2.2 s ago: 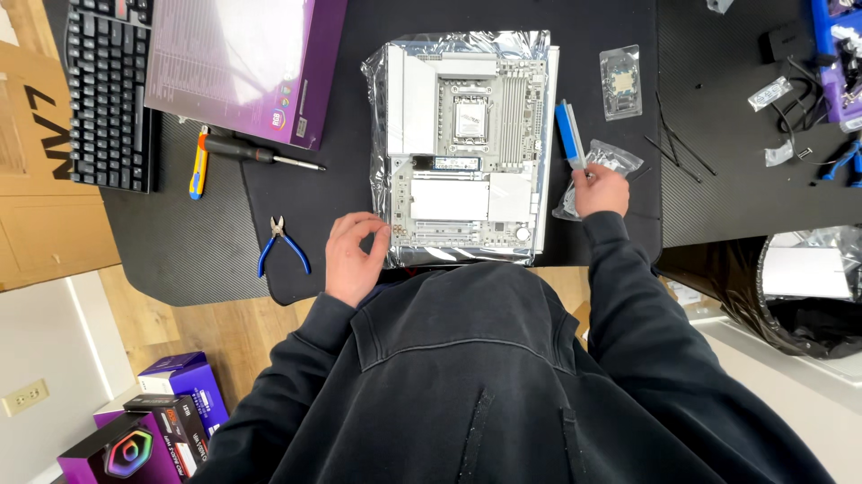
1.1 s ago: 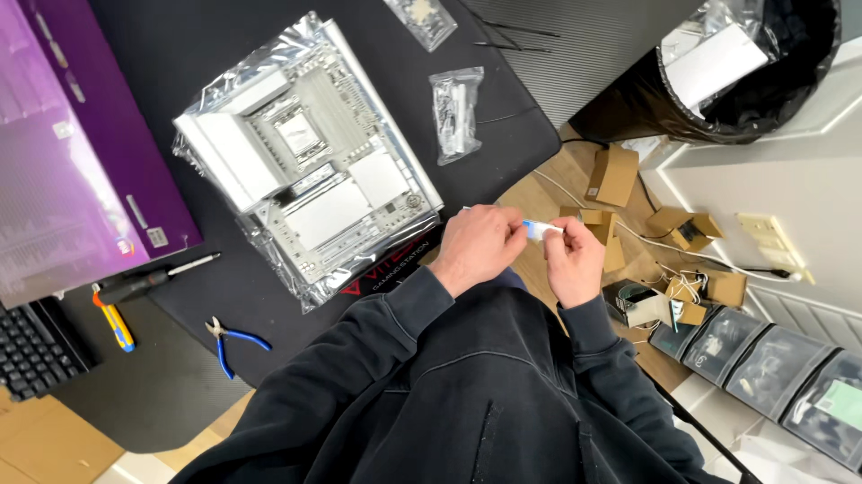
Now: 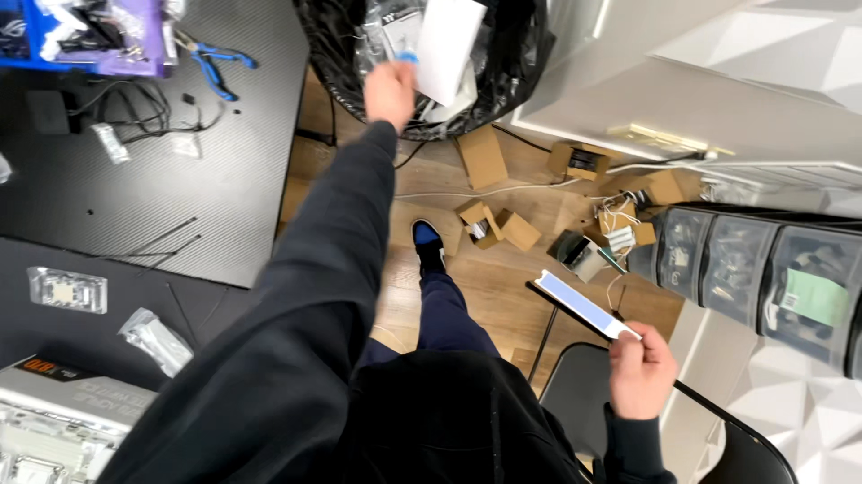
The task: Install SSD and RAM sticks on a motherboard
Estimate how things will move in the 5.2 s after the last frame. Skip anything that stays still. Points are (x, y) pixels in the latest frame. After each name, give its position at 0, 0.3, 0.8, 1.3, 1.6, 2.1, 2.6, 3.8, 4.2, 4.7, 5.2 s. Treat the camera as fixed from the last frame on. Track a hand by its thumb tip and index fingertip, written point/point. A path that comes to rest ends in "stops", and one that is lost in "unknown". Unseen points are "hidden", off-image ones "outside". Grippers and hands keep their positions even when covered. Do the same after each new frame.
silver M.2 SSD heatsink: (586, 307) (558, 289) (283, 437) outside outside outside outside outside outside outside outside
blue protective film: (407, 58) (377, 82) hidden hidden hidden hidden hidden hidden hidden hidden hidden
left hand: (407, 66)/(413, 76) (354, 62)/(344, 48) (207, 473)/(258, 445) outside outside outside (96, 482)/outside outside/(85, 480) outside outside outside
right hand: (628, 339)/(615, 333) (603, 314)/(589, 311) (307, 417)/(296, 409) outside outside outside outside outside outside (93, 477)/(76, 480) outside

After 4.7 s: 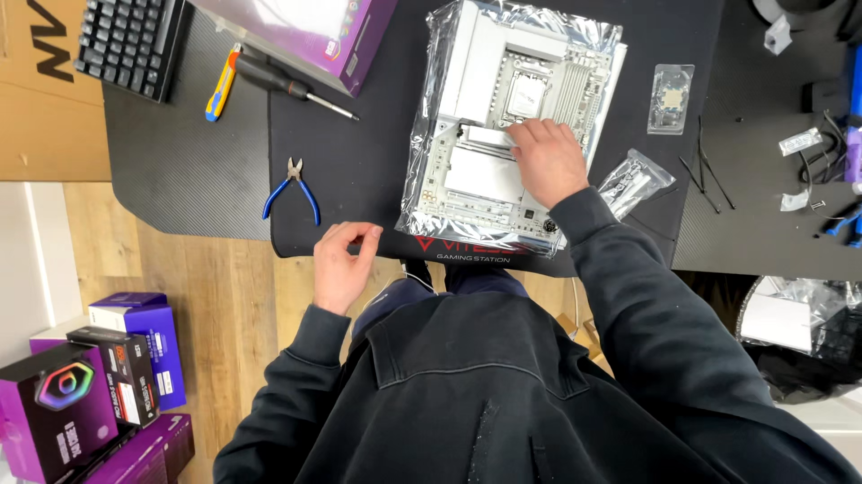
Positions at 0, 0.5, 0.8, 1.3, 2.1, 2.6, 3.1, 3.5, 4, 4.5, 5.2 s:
left hand: (375, 229)/(378, 232) (453, 152)/(456, 115) (474, 134)/(476, 117) (468, 137)/(471, 122) (469, 135)/(466, 128) (462, 134)/(476, 128) (473, 140)/(472, 135) (473, 136)/(472, 133) (472, 142)/(475, 135) (412, 191)/(422, 185) (325, 304)/(330, 297)
right hand: (516, 150)/(514, 133) (510, 152)/(507, 134) (517, 146)/(511, 130) (533, 156)/(535, 151) (536, 153)/(534, 153) (539, 153)/(538, 157) (539, 157)/(536, 149) (540, 156)/(537, 149) (537, 156)/(535, 147) (529, 170)/(527, 144) (492, 140)/(502, 125)

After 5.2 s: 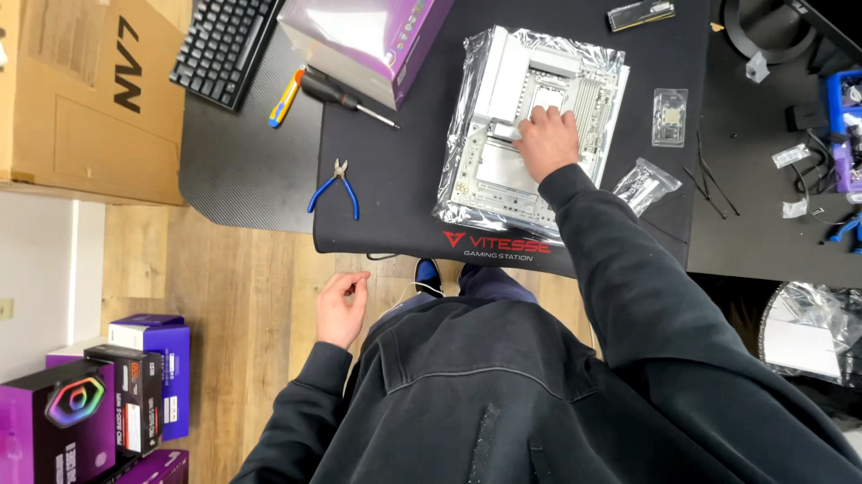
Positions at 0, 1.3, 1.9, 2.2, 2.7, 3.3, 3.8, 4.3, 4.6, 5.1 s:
silver M.2 SSD heatsink: (519, 133) (536, 131) stops
left hand: (365, 281)/(370, 276) (432, 201)/(437, 201) (399, 254)/(403, 254) (406, 248)/(410, 247) (401, 264)/(404, 264) (404, 274)/(405, 275) (404, 279)/(403, 278) (405, 285)/(404, 283) (410, 276)/(411, 279) (401, 336)/(402, 337)
right hand: (517, 144)/(526, 130) (616, 168)/(627, 150) (615, 102)/(598, 75) (621, 105)/(602, 74) (625, 111)/(606, 75) (579, 147)/(576, 152) (584, 153)/(580, 152) (577, 165)/(573, 155) (611, 125)/(610, 120) (647, 26)/(638, 4)

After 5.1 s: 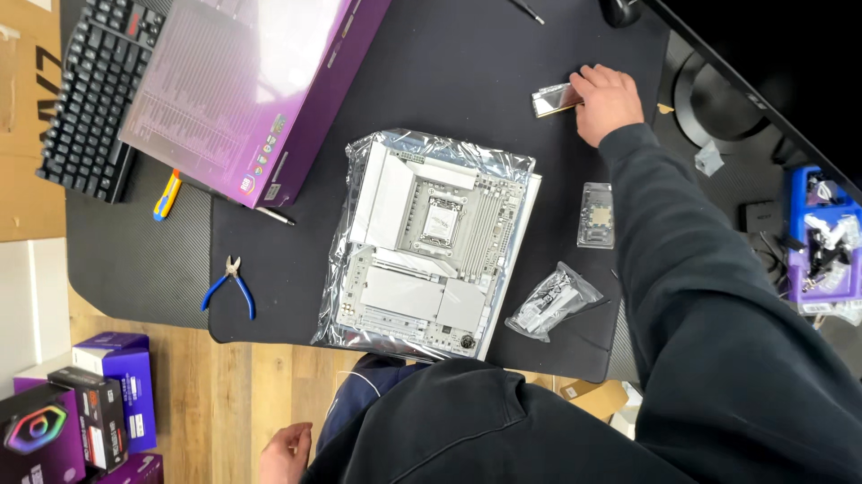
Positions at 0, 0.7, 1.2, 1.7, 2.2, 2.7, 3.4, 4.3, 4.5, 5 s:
silver and black RAM stick: (567, 95) (602, 217) (448, 377) (406, 473) (395, 469) (370, 463) (412, 445) outside outside (435, 364)
left hand: (306, 430)/(310, 427) (317, 360)/(324, 350) (369, 474)/(380, 469) outside (384, 483)/outside (348, 457)/(332, 473) outside outside outside (431, 362)/(411, 371)
right hand: (582, 105)/(573, 78) (610, 230)/(610, 212) (468, 410)/(476, 382) outside outside outside/(405, 451) (397, 466)/(404, 471) outside outside (507, 417)/(525, 399)

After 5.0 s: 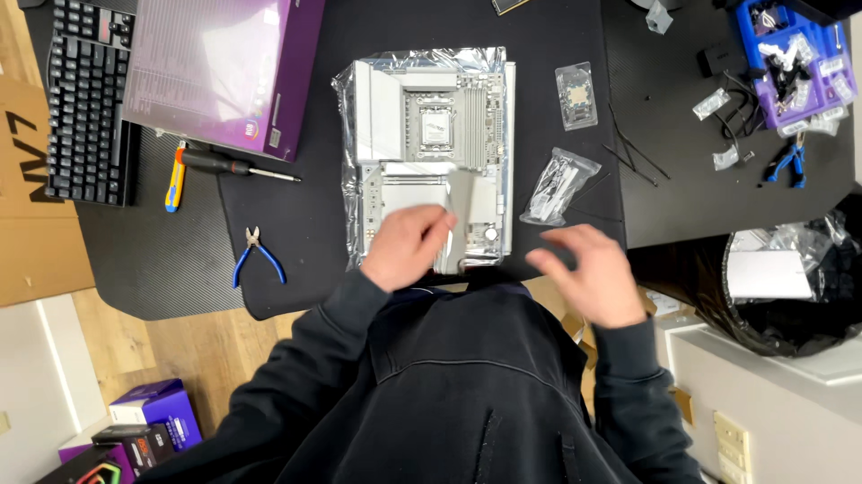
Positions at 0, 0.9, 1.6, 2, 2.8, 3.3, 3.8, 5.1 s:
silver and black RAM stick: (455, 222) (468, 130) (472, 128) (471, 130) (474, 132) (477, 134) (477, 134) (474, 140)
left hand: (450, 219)/(436, 240) (469, 132)/(453, 150) (473, 134)/(459, 148) (475, 134)/(459, 148) (475, 134)/(460, 146) (442, 115)/(439, 147) (504, 76)/(493, 13) (492, 100)/(456, 74)
right hand: (533, 250)/(545, 239) (597, 211)/(609, 221) (598, 209)/(610, 219) (597, 209)/(610, 219) (599, 208)/(610, 218) (598, 210)/(609, 221) (568, 190)/(581, 170) (480, 165)/(522, 150)

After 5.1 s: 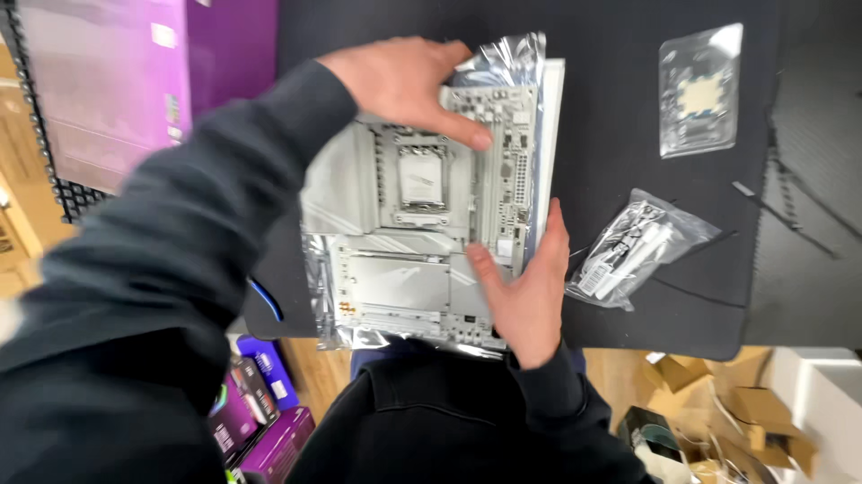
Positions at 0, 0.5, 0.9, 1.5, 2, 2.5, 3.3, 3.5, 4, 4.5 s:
silver and black RAM stick: (477, 192) (448, 205) (448, 208) (488, 187) (479, 193) (467, 199) (463, 183) (456, 182) (466, 186) (465, 186)
left hand: (494, 147)/(458, 74) (462, 157)/(449, 90) (460, 159)/(452, 97) (491, 177)/(456, 211) (484, 208)/(461, 227) (498, 219)/(453, 239) (472, 131)/(461, 60) (464, 146)/(457, 52) (475, 148)/(466, 62) (476, 144)/(471, 35)
right hand: (474, 245)/(559, 203) (496, 295)/(556, 230) (512, 300)/(548, 231) (509, 295)/(538, 246) unknown

